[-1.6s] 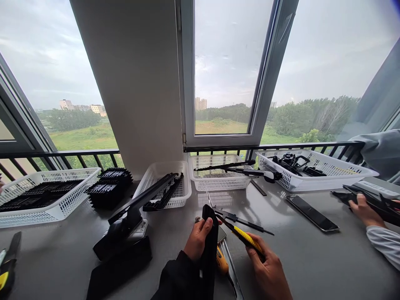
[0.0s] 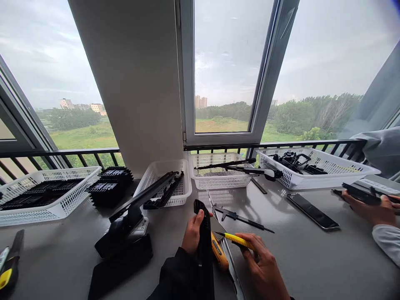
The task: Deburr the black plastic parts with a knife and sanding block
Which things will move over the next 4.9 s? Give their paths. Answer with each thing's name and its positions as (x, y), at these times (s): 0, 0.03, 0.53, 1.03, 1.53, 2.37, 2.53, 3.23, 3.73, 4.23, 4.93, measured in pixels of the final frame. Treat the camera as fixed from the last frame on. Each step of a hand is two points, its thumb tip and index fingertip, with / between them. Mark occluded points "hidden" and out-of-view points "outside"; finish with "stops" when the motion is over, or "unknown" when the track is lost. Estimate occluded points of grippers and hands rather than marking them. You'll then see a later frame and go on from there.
long black plastic part: (204, 245) (204, 245) (194, 243) (197, 243) (200, 244) (200, 244) (200, 244) (203, 245) (204, 246) (214, 248) (213, 246)
slim yellow and black utility knife: (236, 239) (236, 239) (224, 253) (230, 247) (226, 248) (228, 249) (229, 250) (235, 236) (233, 240) (235, 237) (237, 237)
left hand: (202, 207)/(212, 216) (201, 207)/(211, 216) (188, 201)/(196, 209) unknown
right hand: (242, 246)/(234, 236) (242, 246)/(234, 237) (234, 253)/(225, 253) (234, 252)/(225, 248) (234, 256)/(226, 250) (236, 256)/(228, 252) (237, 256)/(228, 251) (241, 246)/(235, 237) (241, 249)/(234, 240) (242, 247)/(236, 240) (244, 247)/(237, 240)

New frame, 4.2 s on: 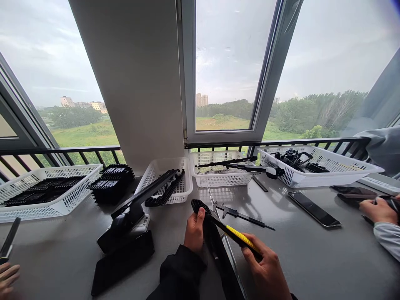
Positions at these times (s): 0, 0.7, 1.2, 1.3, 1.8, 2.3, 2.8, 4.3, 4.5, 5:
long black plastic part: (215, 244) (214, 243) (214, 243) (214, 243) (212, 243) (210, 234) (205, 228) (204, 228) (203, 228) (208, 227)
slim yellow and black utility knife: (236, 234) (238, 234) (239, 233) (240, 233) (238, 237) (241, 230) (237, 242) (236, 243) (235, 242) (239, 239)
left hand: (204, 207)/(203, 222) (201, 205)/(201, 220) (204, 206)/(201, 221) (205, 206)/(202, 221) (202, 205)/(200, 220) (209, 207)/(208, 223) (205, 205)/(203, 221) (202, 204)/(203, 219) (196, 202)/(201, 217) (197, 204)/(200, 217)
right hand: (243, 244)/(236, 237) (245, 244)/(238, 236) (246, 243)/(239, 238) (246, 243)/(239, 238) (245, 246)/(238, 239) (247, 240)/(241, 231) (244, 250)/(235, 242) (237, 245)/(236, 250) (238, 245)/(235, 246) (240, 242)/(236, 243)

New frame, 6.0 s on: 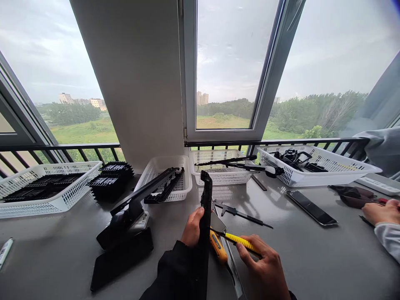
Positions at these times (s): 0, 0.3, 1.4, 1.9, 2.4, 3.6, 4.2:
long black plastic part: (205, 222) (203, 222) (200, 222) (199, 222) (200, 222) (189, 211) (187, 209)
slim yellow and black utility knife: (236, 239) (234, 243) (231, 247) (231, 248) (230, 250) (239, 240) (240, 240)
left hand: (206, 204)/(212, 214) (204, 203)/(210, 211) (199, 201)/(206, 208) (198, 201)/(205, 207) (200, 201)/(206, 209) (181, 197)/(184, 203) (182, 198)/(184, 204)
right hand: (236, 241)/(235, 245) (235, 244)/(234, 248) (234, 249)/(232, 254) (235, 250)/(233, 255) (232, 251)/(229, 255) (238, 243)/(238, 246) (238, 242)/(238, 247)

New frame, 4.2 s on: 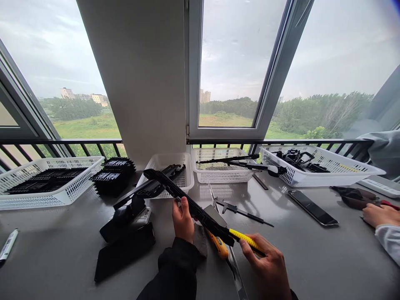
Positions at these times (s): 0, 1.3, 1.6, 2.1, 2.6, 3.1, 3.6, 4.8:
long black plastic part: (189, 205) (195, 204) (196, 204) (195, 204) (194, 204) (198, 202) (193, 198) (205, 204)
slim yellow and black utility knife: (241, 237) (242, 233) (241, 235) (243, 232) (242, 231) (245, 230) (243, 230) (241, 234)
left hand: (185, 194)/(186, 200) (190, 195)/(189, 200) (190, 195)/(189, 200) (194, 196)/(191, 200) (197, 197)/(196, 200) (223, 219)/(207, 200) (224, 217)/(206, 197) (213, 215)/(214, 204)
right hand: (239, 239)/(239, 243) (242, 238)/(241, 240) (241, 238)/(240, 241) (243, 235)/(242, 236) (242, 235)/(240, 236) (244, 232)/(241, 233) (244, 233)/(240, 234) (244, 235)/(242, 244)

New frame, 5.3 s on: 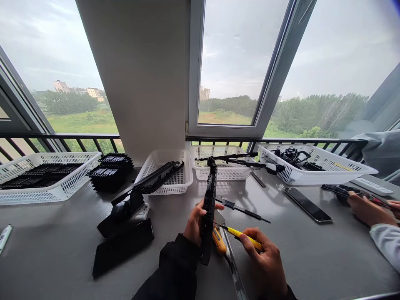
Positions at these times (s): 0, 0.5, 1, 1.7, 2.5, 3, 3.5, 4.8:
slim yellow and black utility knife: (238, 235) (237, 236) (234, 241) (231, 253) (231, 243) (233, 239) (234, 235) (235, 234)
left hand: (207, 209)/(220, 207) (207, 208)/(218, 206) (204, 206)/(216, 205) (199, 204)/(209, 202) (201, 205)/(208, 201) (202, 206)/(210, 201) stops
right hand: (240, 234)/(240, 241) (237, 235)/(239, 243) (235, 237)/(238, 247) (232, 246)/(236, 257) (233, 240)/(237, 252) (236, 236)/(239, 248) (236, 236)/(239, 247) (238, 235)/(239, 244)

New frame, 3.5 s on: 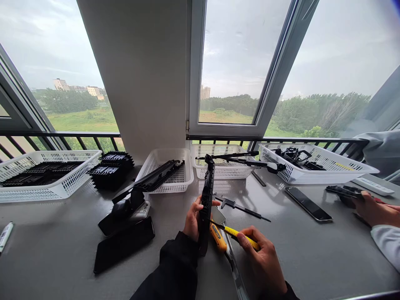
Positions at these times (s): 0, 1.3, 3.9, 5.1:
left hand: (205, 204)/(213, 201) (206, 205)/(213, 201) (207, 196)/(216, 210) (209, 196)/(216, 211)

